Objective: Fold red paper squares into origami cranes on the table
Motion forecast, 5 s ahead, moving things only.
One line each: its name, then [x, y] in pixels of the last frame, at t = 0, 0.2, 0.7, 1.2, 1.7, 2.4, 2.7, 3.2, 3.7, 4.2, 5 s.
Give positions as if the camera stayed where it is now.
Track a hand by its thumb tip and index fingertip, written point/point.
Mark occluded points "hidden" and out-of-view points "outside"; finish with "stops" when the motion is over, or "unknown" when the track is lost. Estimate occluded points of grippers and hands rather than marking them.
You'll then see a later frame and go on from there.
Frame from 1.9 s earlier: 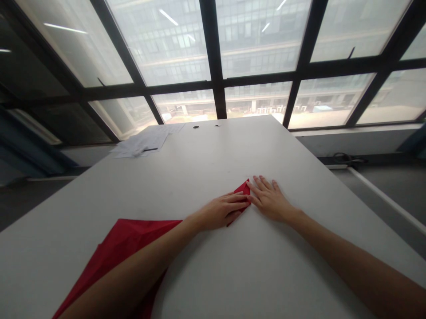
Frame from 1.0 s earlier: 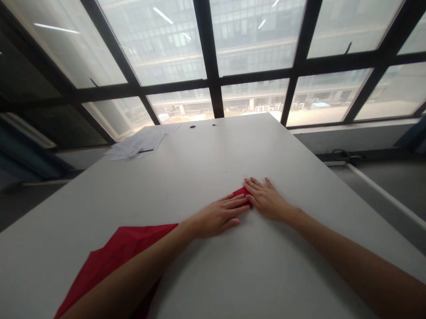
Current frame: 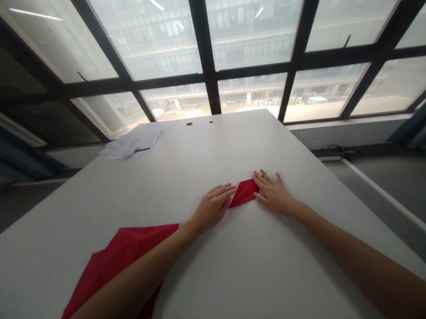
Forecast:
folded red origami paper: [245, 191] [241, 193] [244, 193] [244, 191] [237, 194] [242, 186] [245, 181] [245, 180] [242, 183] [239, 187] [230, 183]
left hand: [230, 198]/[240, 190] [228, 194]/[238, 188] [242, 220]/[245, 194] [242, 219]/[245, 193] [236, 205]/[235, 185] [233, 206]/[238, 189] [229, 199]/[234, 189] [231, 203]/[237, 188] [228, 195]/[233, 195] [231, 200]/[231, 199] [222, 192]/[223, 191]
right hand: [254, 194]/[251, 175] [251, 194]/[243, 181] [246, 202]/[244, 182] [249, 188]/[247, 171] [243, 200]/[238, 185] [248, 191]/[245, 177] [251, 185]/[250, 172] unknown

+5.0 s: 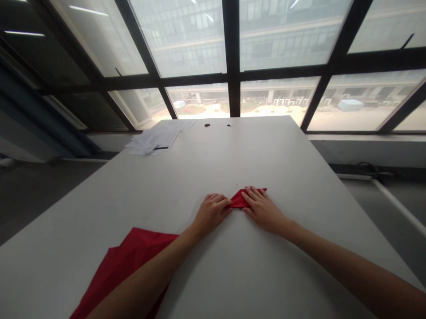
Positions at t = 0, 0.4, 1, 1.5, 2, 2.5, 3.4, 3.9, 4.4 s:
folded red origami paper: [242, 199] [241, 198] [239, 197] [240, 197] [245, 196] [244, 196] [238, 196] [238, 210] [236, 212]
left hand: [232, 208]/[233, 206] [230, 207]/[231, 208] [229, 204]/[231, 202] [233, 208]/[237, 199] [241, 220]/[241, 198] [240, 219]/[241, 198] [247, 229]/[243, 207] [236, 213]/[236, 203] [236, 214]/[238, 203]
right hand: [244, 208]/[242, 193] [242, 205]/[235, 194] [246, 198]/[243, 199] [246, 197]/[242, 200] [256, 190]/[248, 182] [253, 192]/[245, 181] [241, 211]/[237, 193] [241, 211]/[242, 217] [242, 207]/[234, 204]

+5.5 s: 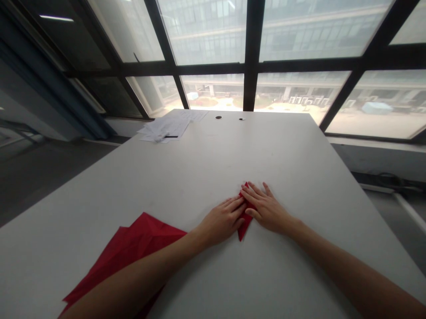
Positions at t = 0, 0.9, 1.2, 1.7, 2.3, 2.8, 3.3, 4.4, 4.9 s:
folded red origami paper: [246, 212] [246, 212] [246, 213] [243, 211] [244, 204] stops
left hand: [245, 219]/[251, 206] [246, 219]/[251, 207] [246, 223]/[250, 207] [239, 214]/[244, 216] [243, 217]/[247, 215] [242, 215]/[247, 214] [244, 216]/[252, 206] [245, 217]/[250, 212] [245, 217]/[250, 212]
right hand: [246, 208]/[240, 191] [246, 204]/[243, 187] [245, 206]/[240, 191] [249, 204]/[241, 190] [263, 193]/[251, 186] [256, 199]/[246, 191] [252, 200]/[247, 191] [250, 199]/[249, 184] [252, 197]/[248, 188]

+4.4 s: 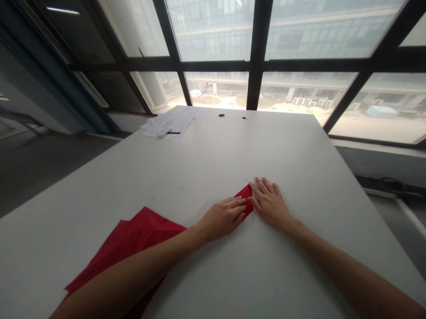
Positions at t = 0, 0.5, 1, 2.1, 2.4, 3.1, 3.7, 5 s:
folded red origami paper: [246, 201] [245, 201] [245, 202] [243, 220] stops
left hand: [245, 215]/[250, 210] [245, 215]/[250, 210] [244, 215]/[249, 212] [240, 209]/[244, 196] stops
right hand: [251, 198]/[251, 183] [253, 195]/[249, 186] [251, 197]/[248, 185] [249, 205]/[242, 193] unknown

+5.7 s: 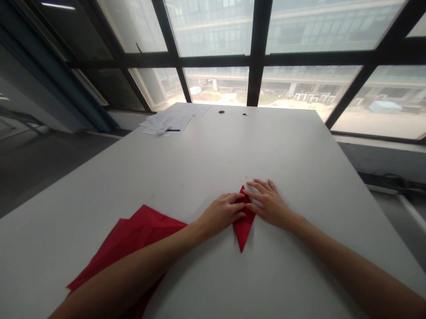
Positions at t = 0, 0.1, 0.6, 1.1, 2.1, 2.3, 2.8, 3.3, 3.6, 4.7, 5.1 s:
folded red origami paper: [244, 216] [244, 216] [244, 216] [244, 216] [239, 203] [239, 203] [239, 204] [241, 196] [228, 197] [242, 197] [241, 199]
left hand: [246, 214]/[249, 209] [246, 213]/[249, 209] [245, 214]/[249, 203] [245, 215]/[249, 204] [240, 205]/[248, 201] [241, 204]/[247, 201] [241, 205]/[247, 203] [245, 214]/[245, 196] [251, 225]/[247, 194] [235, 199]/[240, 190] [231, 193]/[234, 191]
right hand: [249, 204]/[243, 193] [250, 203]/[243, 193] [250, 199]/[243, 194] [251, 199]/[244, 192] [251, 200]/[245, 196] [251, 200]/[245, 196] [251, 201]/[244, 194] [251, 199]/[245, 194] [245, 209]/[240, 188] [253, 194]/[250, 193] [253, 195]/[254, 196]

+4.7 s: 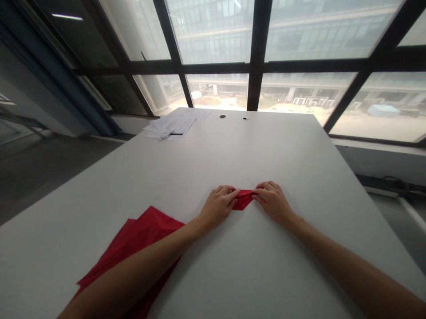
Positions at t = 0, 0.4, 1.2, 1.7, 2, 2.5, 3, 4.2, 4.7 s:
left hand: [237, 200]/[241, 191] [233, 194]/[236, 192] [235, 197]/[236, 192] [237, 197]/[236, 190] [235, 192]/[232, 184] [239, 201]/[242, 186] [239, 208]/[248, 195] [238, 201]/[246, 203] [241, 205]/[248, 199]
right hand: [254, 195]/[251, 194] [254, 196]/[255, 197] [261, 206]/[262, 205] [260, 203]/[261, 204] [258, 194]/[252, 186] [256, 196]/[251, 198] [252, 204]/[247, 203] [257, 194]/[257, 195] [255, 198]/[254, 184]

